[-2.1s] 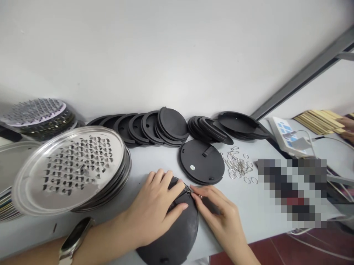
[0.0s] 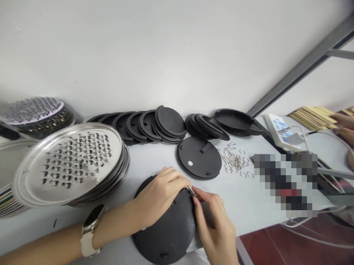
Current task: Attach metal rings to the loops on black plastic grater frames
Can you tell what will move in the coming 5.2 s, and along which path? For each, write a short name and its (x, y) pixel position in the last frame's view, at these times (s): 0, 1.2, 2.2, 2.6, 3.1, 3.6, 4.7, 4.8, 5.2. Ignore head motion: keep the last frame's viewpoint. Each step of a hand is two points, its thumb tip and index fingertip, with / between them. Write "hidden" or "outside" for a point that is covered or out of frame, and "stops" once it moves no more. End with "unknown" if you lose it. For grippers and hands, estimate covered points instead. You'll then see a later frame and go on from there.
small metal ring clip: (191, 190) (190, 191) (188, 189) (181, 182) (180, 183) (180, 183) (183, 182) (183, 182) (183, 185)
left hand: (184, 187)/(191, 190) (185, 188)/(191, 195) (179, 193)/(181, 180) (173, 188)/(173, 182) (173, 190)/(174, 180) (173, 190)/(174, 178) (169, 194)/(182, 181) (170, 196)/(184, 181) (165, 197)/(181, 181)
right hand: (197, 205)/(193, 192) (194, 198)/(192, 207) (195, 195)/(196, 206) (187, 187)/(191, 197) (185, 188)/(188, 197) (184, 188)/(191, 198) (186, 190)/(182, 192) (186, 191)/(181, 192) (186, 191)/(189, 199)

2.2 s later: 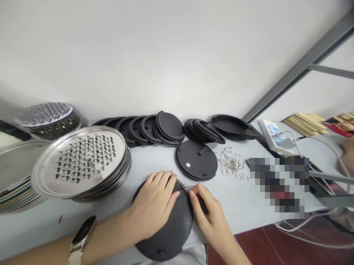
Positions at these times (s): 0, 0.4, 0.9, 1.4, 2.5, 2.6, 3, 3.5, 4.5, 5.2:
small metal ring clip: (185, 188) (179, 182) (178, 182) (178, 182) (181, 182) (181, 182) (181, 184) (178, 182) (178, 182) (180, 185)
left hand: (177, 191)/(179, 180) (171, 187)/(172, 182) (171, 188)/(173, 180) (171, 189)/(172, 178) (167, 192)/(179, 180) (168, 194)/(182, 180) (164, 195)/(179, 180) (162, 190)/(173, 176) (162, 188)/(172, 187) (166, 192)/(174, 182)
right hand: (192, 194)/(193, 204) (185, 186)/(188, 196) (183, 187)/(185, 196) (182, 188)/(188, 197) (183, 189)/(179, 192) (183, 190)/(179, 191) (184, 190)/(186, 197) (183, 188)/(186, 196) (181, 188)/(185, 196) (183, 190)/(190, 199)

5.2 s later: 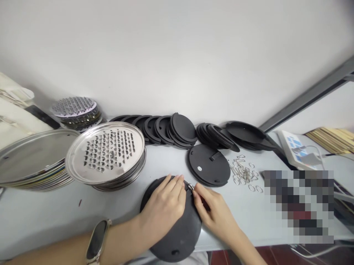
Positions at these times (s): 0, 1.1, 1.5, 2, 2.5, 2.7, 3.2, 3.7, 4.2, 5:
round black plastic grater frame: (171, 218) (165, 202) (166, 208) (167, 211) (167, 212) (167, 211) (167, 212) (166, 211) (166, 213) (166, 214)
small metal ring clip: (191, 188) (204, 201) (197, 190) (186, 181) (184, 181) (184, 181) (185, 182) (185, 183) (186, 184) (189, 185)
left hand: (178, 192)/(186, 184) (169, 185)/(176, 173) (166, 186)/(177, 174) (169, 188)/(180, 179) (170, 188)/(180, 179) (170, 188)/(180, 180) (171, 188)/(180, 180) (174, 184)/(187, 179) (187, 181)/(190, 184) (185, 185)/(190, 188)
right hand: (194, 193)/(201, 203) (207, 207)/(214, 220) (201, 196)/(207, 207) (190, 186)/(199, 196) (190, 186)/(197, 196) (190, 187)/(196, 197) (191, 189)/(192, 198) (191, 190)/(191, 197) (191, 191)/(190, 196) (192, 190)/(194, 199)

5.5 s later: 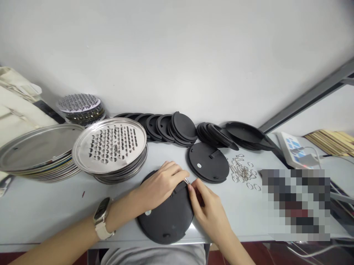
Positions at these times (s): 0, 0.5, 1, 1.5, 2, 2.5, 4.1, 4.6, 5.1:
left hand: (182, 179)/(188, 183) (183, 180)/(186, 187) (181, 180)/(184, 191) (180, 181)/(185, 190) (187, 181)/(187, 187) (184, 183)/(188, 188) (180, 185)/(184, 191) (173, 195)/(191, 188) (169, 193)/(188, 186)
right hand: (190, 188)/(194, 198) (191, 189)/(192, 200) (193, 191)/(191, 199) (193, 191)/(193, 200) (191, 193)/(193, 204) (190, 192)/(192, 204) (189, 195)/(188, 203) stops

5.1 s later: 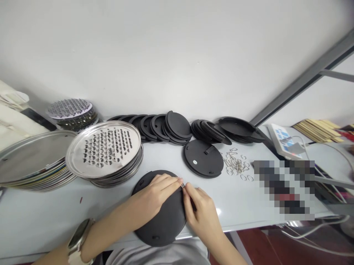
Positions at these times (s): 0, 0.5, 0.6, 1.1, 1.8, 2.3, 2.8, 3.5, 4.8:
round black plastic grater frame: (159, 208) (159, 208) (159, 208) (159, 209) (160, 211) (161, 209) (167, 206) (167, 217) (165, 222)
small metal ring clip: (183, 185) (183, 186) (183, 186) (184, 187) (184, 191) (184, 185) (184, 178) (180, 179) (181, 181)
left hand: (167, 191)/(184, 183) (166, 193)/(186, 184) (166, 193)/(185, 185) (164, 195)/(185, 185) (166, 193)/(188, 186) (163, 189)/(183, 176) (166, 184)/(175, 174) (176, 176)/(183, 183) (175, 183)/(183, 188)
right hand: (186, 192)/(185, 200) (186, 192)/(185, 201) (187, 193)/(186, 201) (187, 193)/(189, 204) (187, 196)/(193, 208) (186, 194)/(191, 203) (189, 185)/(194, 193) (185, 184)/(187, 191) (179, 183)/(181, 186)

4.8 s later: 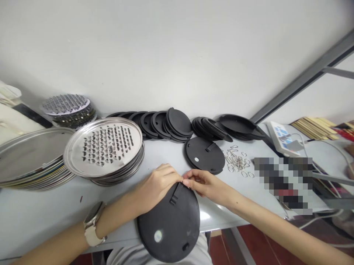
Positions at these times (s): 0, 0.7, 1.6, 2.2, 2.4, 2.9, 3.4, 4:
round black plastic grater frame: (169, 220) (169, 222) (168, 223) (169, 221) (171, 206) (179, 197) stops
small metal ring clip: (183, 179) (182, 180) (183, 180) (186, 183) (179, 165) (176, 162) stops
left hand: (178, 181)/(185, 186) (177, 184)/(184, 189) (178, 183)/(184, 189) (177, 180)/(182, 185) (174, 172)/(179, 177) (170, 165)/(175, 169) stops

